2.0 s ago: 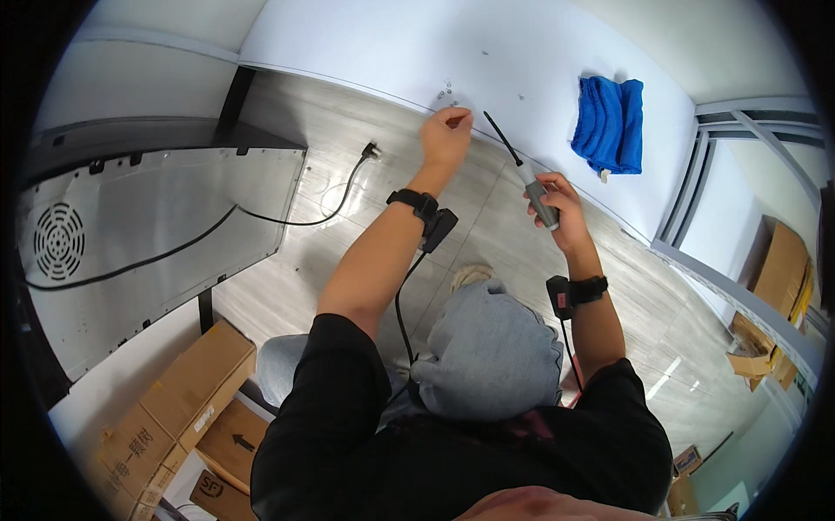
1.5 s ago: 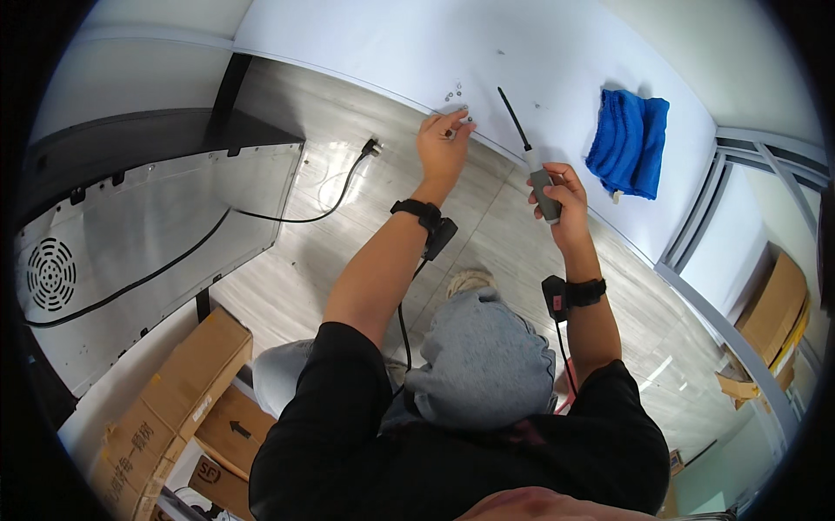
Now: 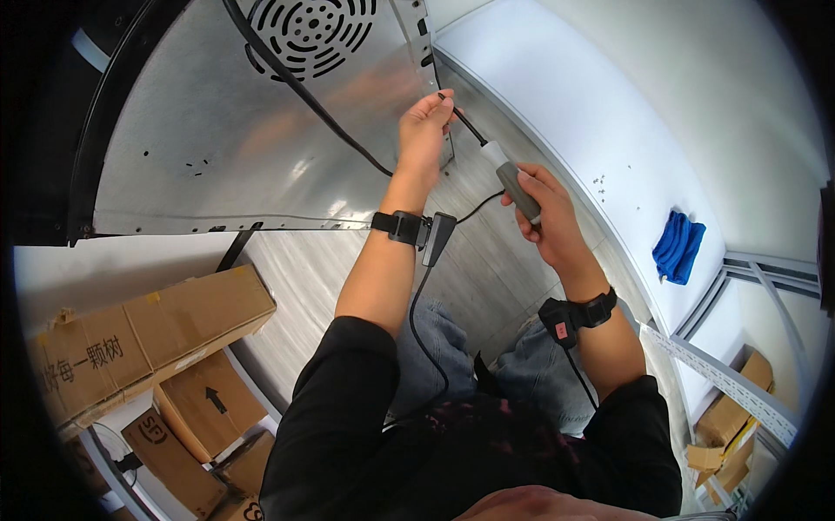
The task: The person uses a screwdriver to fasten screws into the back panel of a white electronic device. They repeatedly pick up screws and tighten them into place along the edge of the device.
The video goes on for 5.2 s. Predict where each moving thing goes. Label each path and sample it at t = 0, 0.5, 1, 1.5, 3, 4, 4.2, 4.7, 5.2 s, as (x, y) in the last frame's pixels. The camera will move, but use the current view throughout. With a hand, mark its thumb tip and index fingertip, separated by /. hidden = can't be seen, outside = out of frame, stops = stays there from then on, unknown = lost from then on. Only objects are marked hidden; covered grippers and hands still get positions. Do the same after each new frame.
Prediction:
left hand: (448, 100)/(456, 95) (446, 95)/(453, 88) (446, 92)/(450, 86) (447, 92)/(450, 86) (461, 97)/(460, 114) (467, 97)/(469, 114) (461, 97)/(461, 114) (458, 97)/(460, 112) (454, 93)/(459, 95)
right hand: (525, 175)/(511, 172) (513, 173)/(500, 169) (515, 171)/(501, 168) (519, 168)/(501, 168) (501, 176)/(491, 161) (501, 179)/(499, 155) (496, 178)/(505, 147) (497, 173)/(499, 149) (500, 173)/(497, 151)

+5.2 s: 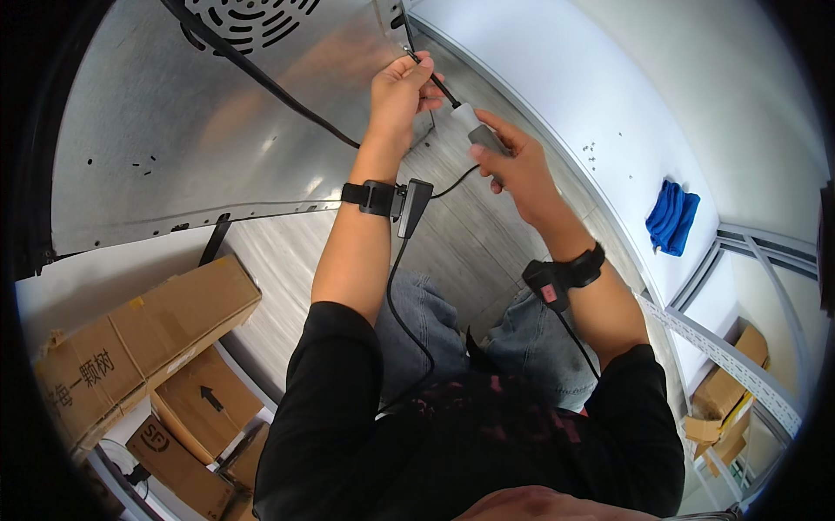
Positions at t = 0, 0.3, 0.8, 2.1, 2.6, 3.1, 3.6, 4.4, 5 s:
gray-handled screwdriver: (466, 117) (469, 113) (472, 114) (467, 121) (466, 121) (471, 123) (469, 124) (646, 152) (603, 182)
left hand: (428, 58)/(434, 60) (430, 59)/(434, 59) (427, 56)/(433, 58) (423, 58)/(430, 54) (418, 57)/(427, 52) (403, 52)/(425, 52) (401, 56)/(422, 52) (550, 129)/(553, 129) (574, 159)/(576, 159)
right hand: (482, 141)/(478, 118) (478, 148)/(485, 113) (480, 145)/(491, 104) (473, 145)/(478, 135) (476, 158)/(478, 126) (477, 159)/(484, 129) (473, 159)/(479, 132) (648, 180)/(647, 161) (599, 200)/(603, 189)

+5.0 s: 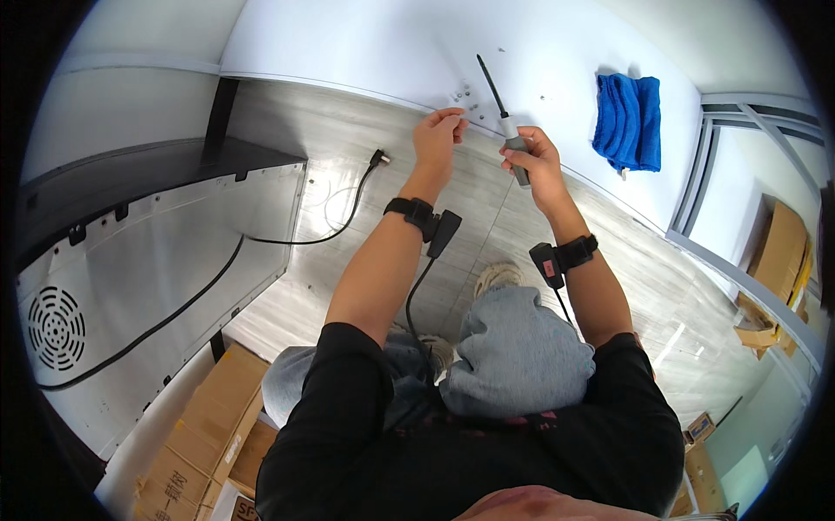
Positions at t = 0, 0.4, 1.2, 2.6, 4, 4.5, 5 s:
gray-handled screwdriver: (508, 125) (510, 129) (513, 119) (294, 199) (296, 190) stops
small silver screw: hidden (445, 124) hidden (242, 166) (234, 168) stops
left hand: (457, 115)/(462, 111) (462, 116)/(459, 109) (445, 119)/(440, 108) (246, 170)/(256, 157) (244, 163)/(253, 152) (246, 162)/(250, 156) (246, 162)/(250, 158)
right hand: (509, 151)/(512, 134) (509, 153)/(510, 136) (514, 147)/(515, 130) (316, 200)/(321, 202) (311, 215)/(323, 188) (320, 205)/(322, 176) (310, 204)/(316, 176)

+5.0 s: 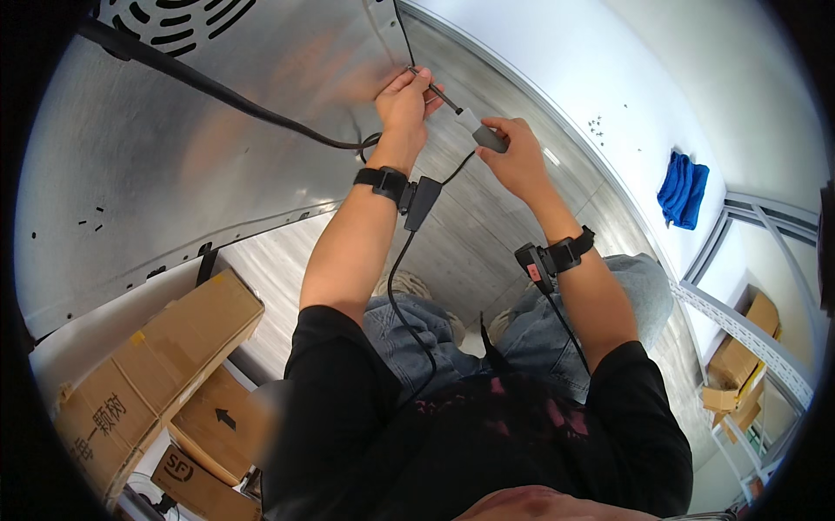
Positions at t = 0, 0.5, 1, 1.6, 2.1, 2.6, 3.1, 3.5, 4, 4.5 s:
left hand: (427, 71)/(428, 70) (425, 71)/(425, 68) (426, 72)/(425, 68) (409, 76)/(420, 68) (419, 74)/(425, 67) (406, 76)/(422, 68) (404, 76)/(421, 68) (401, 76)/(422, 67) (407, 71)/(421, 68) (416, 75)/(428, 70)
right hand: (479, 138)/(488, 119) (480, 143)/(494, 128) (479, 144)/(494, 125) (476, 146)/(488, 123) (472, 149)/(484, 129) (470, 139)/(478, 133) (466, 155)/(482, 139) (469, 151)/(484, 136) (476, 146)/(486, 135) (487, 154)/(499, 141)

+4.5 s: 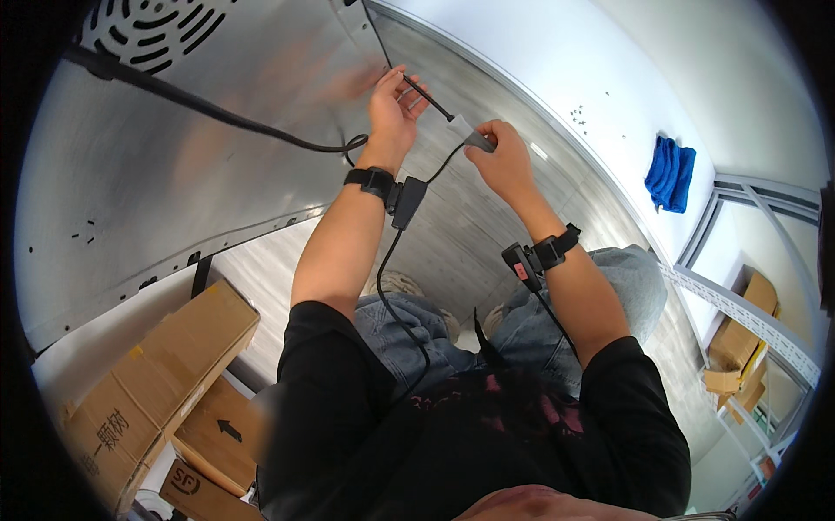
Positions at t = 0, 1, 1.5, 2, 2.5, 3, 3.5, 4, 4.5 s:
gray-handled screwdriver: (459, 126) (559, 203) (559, 206) (536, 180) (451, 146) (449, 137) (450, 133) stops
small silver screw: hidden hidden (539, 113) (509, 110) (417, 99) (408, 93) stops
left hand: (396, 75)/(407, 69) (556, 110)/(556, 105) (554, 111)/(557, 107) (525, 106)/(524, 99) (419, 107)/(430, 105) (412, 99)/(417, 96) (413, 98)/(417, 95) (423, 95)/(423, 98) (425, 94)/(425, 100)
right hand: (470, 149)/(481, 136) (554, 217)/(557, 216) (555, 220)/(558, 218) (533, 195)/(536, 192) (459, 162)/(459, 159) (475, 151)/(469, 151) (470, 148)/(471, 145) (469, 147)/(466, 143) (457, 152)/(464, 137)

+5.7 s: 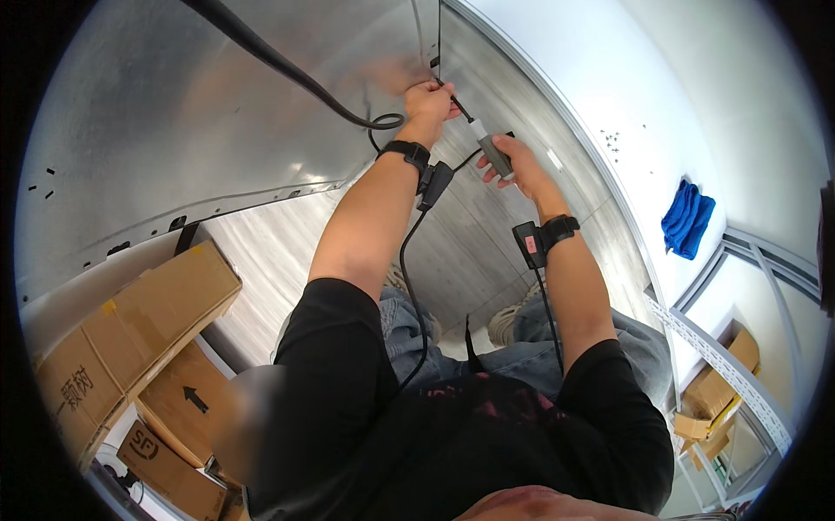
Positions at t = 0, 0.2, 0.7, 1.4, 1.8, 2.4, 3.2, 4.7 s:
gray-handled screwdriver: (478, 130) (480, 130) (477, 130) (476, 133) (473, 134) (476, 134) (476, 136) (518, 159)
left hand: (451, 85)/(450, 89) (458, 85)/(454, 87) (456, 86)/(454, 85) (454, 87)/(452, 85) (452, 86)/(450, 84) (456, 86)/(451, 84) (450, 85)/(450, 83) (499, 99)/(499, 98)
right hand: (485, 147)/(488, 141) (482, 145)/(490, 136) (479, 145)/(484, 136) (481, 141)/(478, 137) (476, 149)/(479, 137) (473, 149)/(475, 141) (471, 153)/(477, 141) (514, 175)/(522, 170)

